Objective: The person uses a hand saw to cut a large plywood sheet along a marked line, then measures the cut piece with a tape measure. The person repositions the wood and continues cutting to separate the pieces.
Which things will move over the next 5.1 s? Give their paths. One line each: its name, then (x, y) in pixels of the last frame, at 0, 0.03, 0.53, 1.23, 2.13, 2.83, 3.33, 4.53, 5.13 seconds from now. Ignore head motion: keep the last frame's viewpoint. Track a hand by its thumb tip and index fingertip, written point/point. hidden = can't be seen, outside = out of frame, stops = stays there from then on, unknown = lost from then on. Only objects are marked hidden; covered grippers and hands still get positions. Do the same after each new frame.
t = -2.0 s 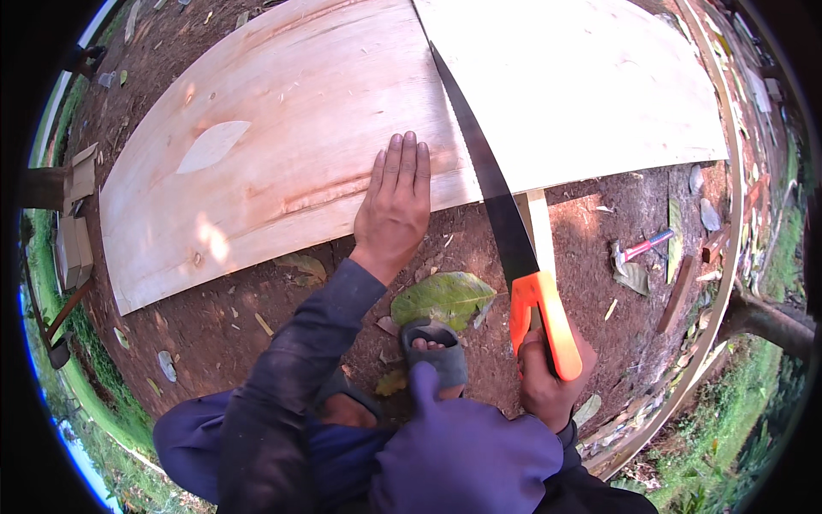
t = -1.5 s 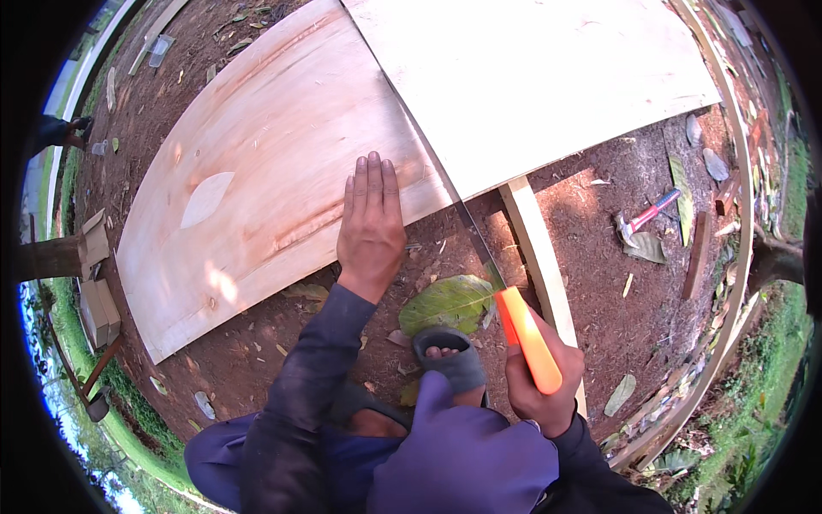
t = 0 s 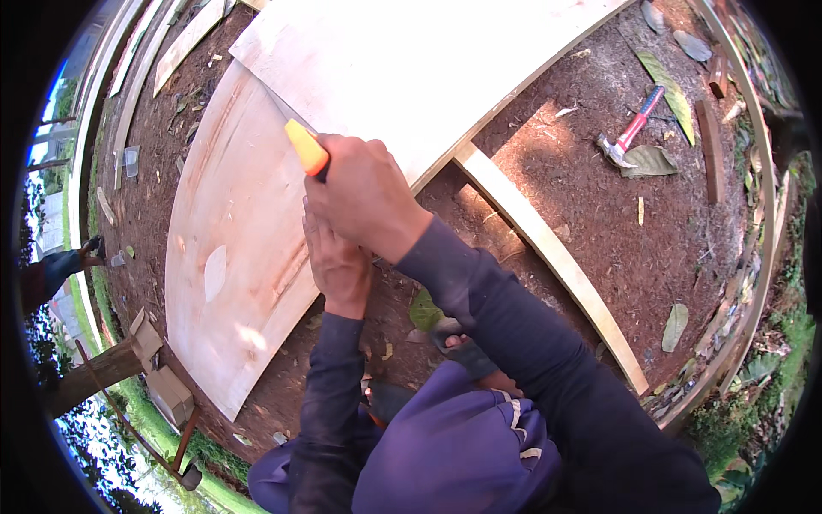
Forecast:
hand saw with orange handle: (293, 126) (290, 119) (338, 170) (301, 121) (470, 268) (424, 228) (479, 270) (464, 258) (443, 241)
plain plywood offcut sheet: (244, 231) (246, 228) (240, 233) (242, 237) (245, 238) (249, 251) stops
right hand: (337, 197)/(338, 165) (326, 191)/(328, 160) (383, 236)/(372, 189) (337, 179)/(330, 149) (516, 333)/(493, 286) (482, 290)/(464, 249) (516, 323)/(501, 284) (508, 319)/(494, 281) (493, 304)/(480, 267)

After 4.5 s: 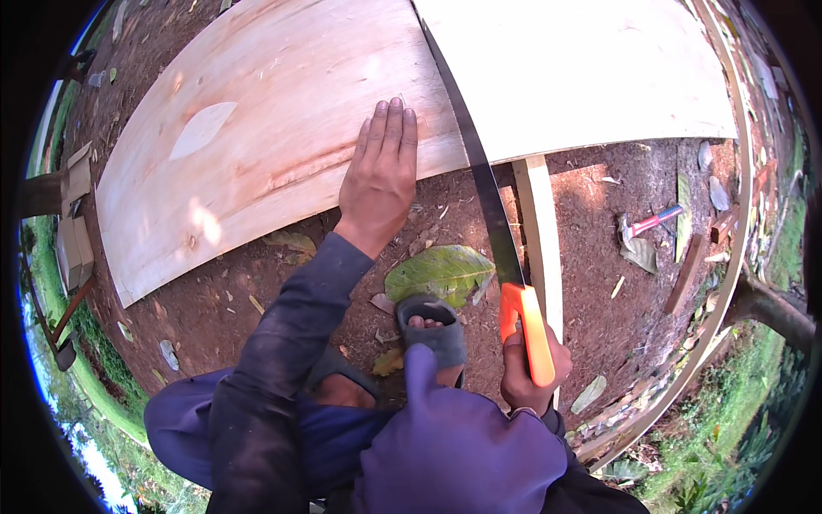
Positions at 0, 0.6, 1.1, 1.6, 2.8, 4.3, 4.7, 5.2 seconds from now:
hand saw with orange handle: (505, 257) (500, 240) (501, 286) (495, 209) (612, 274) (620, 293) (621, 351) (626, 285)
plain plywood offcut sheet: (276, 126) (269, 126) (253, 127) (258, 117) (272, 112) (93, 58) (155, 38) (155, 38)
plywood panel with timber battens: (584, 64) (584, 64) (584, 64) (584, 64) (584, 64) (584, 64) (584, 64) (591, 26)
left hand: (399, 155)/(407, 111) (393, 158)/(408, 109) (405, 157)/(415, 109) (394, 141)/(402, 94) (152, 249)/(156, 239) (74, 131)/(104, 126) (371, 61)/(384, 75) (463, 61)/(468, 65)
right hand: (516, 330)/(524, 291) (510, 311)/(519, 272) (516, 331)/(522, 296) (500, 273)/(513, 232) (589, 312)/(586, 320) (592, 298)/(592, 291) (605, 312)/(634, 305) (556, 287)/(594, 274)

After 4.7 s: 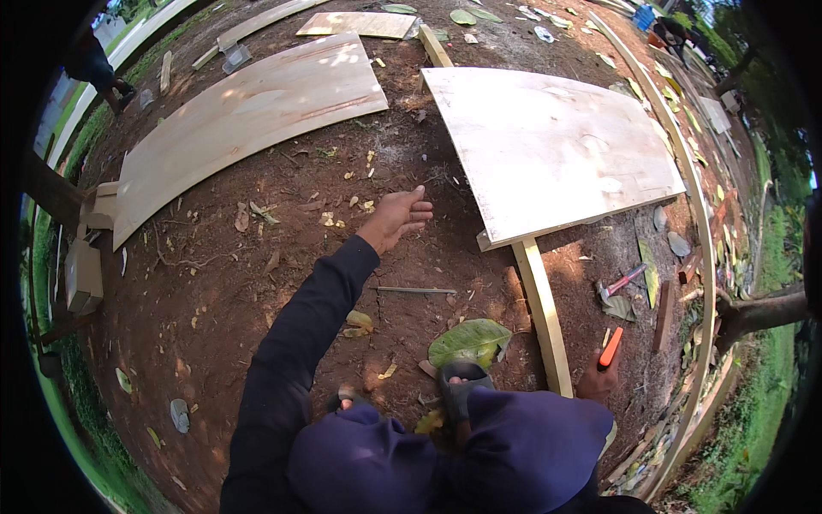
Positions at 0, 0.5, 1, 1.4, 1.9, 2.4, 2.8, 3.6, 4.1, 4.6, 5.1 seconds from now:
hand saw with orange handle: (609, 342) (598, 309) (606, 310) (601, 310) (590, 308) stops
plywood panel with timber battens: (559, 141) (553, 147) (498, 178) (447, 205) (431, 202) (414, 203) (402, 198) (396, 241) stops
left hand: (417, 185)/(419, 195) (473, 185)/(475, 188) (299, 205)/(311, 208) (140, 306)/(151, 311) (218, 304)/(220, 305) (238, 308)/(239, 314) (199, 385)/(208, 392) (310, 478)/(306, 474) (320, 476)/(321, 481) (434, 475)/(436, 481) (430, 466)/(433, 472)
right hand: (596, 351)/(618, 339) (554, 346)/(582, 329) (552, 348)/(570, 335) (578, 338)/(585, 331) (624, 220)/(634, 213) (644, 199)/(647, 195) (626, 188)/(629, 180) (471, 181)/(470, 157) (495, 261)/(498, 236) (532, 282)/(541, 257) (544, 286)/(557, 259)

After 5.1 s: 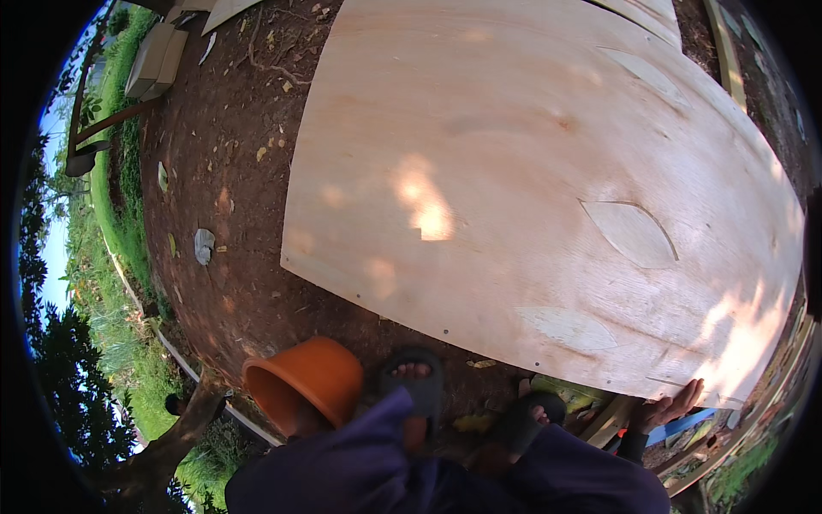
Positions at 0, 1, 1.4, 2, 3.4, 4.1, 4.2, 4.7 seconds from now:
small metal nail: hidden hidden hidden hidden (624, 339) (672, 254) (686, 232) (702, 161)
left hand: (433, 422)/(430, 426) (374, 400)/(371, 402) (315, 384)/(319, 388) (479, 285)/(475, 278) (447, 193)/(442, 168) (463, 190)/(440, 163) stops
right hand: (672, 399)/(697, 380) (672, 387)/(695, 376) (591, 404)/(616, 390) (559, 384)/(603, 362) (618, 345)/(626, 342) (670, 266)/(677, 257) (686, 242)/(690, 237) (705, 166)/(703, 169)

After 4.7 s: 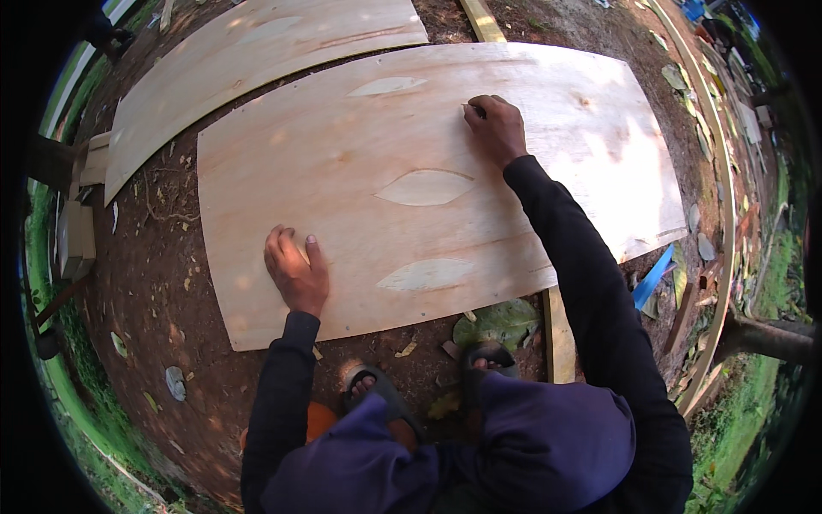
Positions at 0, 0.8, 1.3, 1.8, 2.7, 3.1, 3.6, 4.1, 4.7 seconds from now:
plywood panel with timber battens: (437, 184) (437, 184) (437, 184) (437, 184) (437, 184) (437, 184) (437, 184) (416, 178) (428, 183)
small metal nail: (465, 105) (466, 153) (487, 99) (512, 155) (586, 156) (534, 189) (299, 471) hidden hidden
left hand: (311, 240)/(292, 231) (306, 239)/(289, 232) (306, 239)/(289, 232) (305, 238)/(286, 231) (301, 244)/(284, 237) (300, 241)/(289, 233) (312, 207)/(302, 199) (206, 278)/(194, 285) (192, 211)/(204, 218)
right hand: (467, 107)/(471, 109) (470, 150)/(473, 152) (487, 103)/(491, 103) (516, 159)/(516, 158) (588, 159)/(586, 160) (538, 196)/(544, 191) (327, 467)/(303, 465) (508, 298)/(498, 305) (654, 144)/(662, 158)

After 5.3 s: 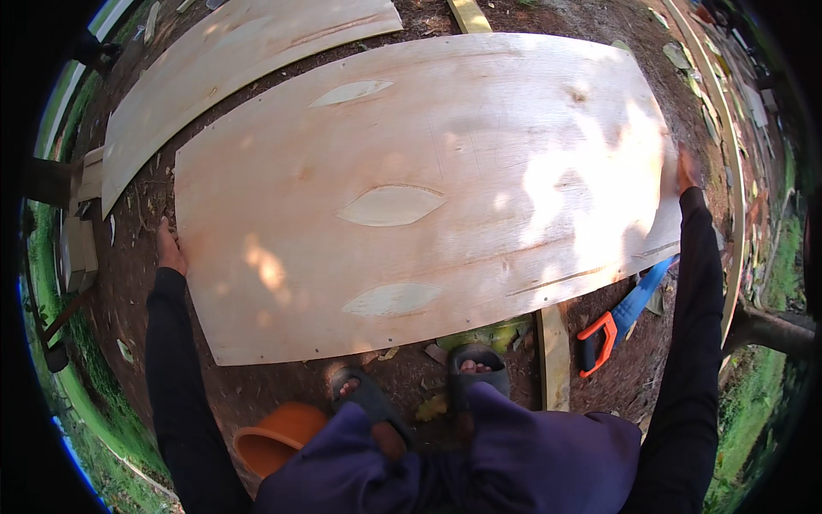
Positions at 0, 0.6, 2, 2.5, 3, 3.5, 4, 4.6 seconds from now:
plywood panel with timber battens: (417, 199) (393, 121) (431, 252) (401, 268) (317, 234) (329, 221) (378, 188) (403, 185)
left hand: (162, 214)/(185, 220) (103, 227)/(126, 206) (172, 281)/(187, 267) (160, 325)/(173, 312) (141, 356)/(151, 337) (162, 345)/(168, 335) (168, 340)/(179, 332) (159, 338)/(165, 338)
right hand: (677, 139)/(679, 149) (736, 116)/(718, 107) (719, 243)/(708, 224) (707, 269)/(699, 245) (655, 189)/(638, 165) (588, 205)/(586, 183) (592, 148)/(592, 136) (689, 182)/(683, 182)

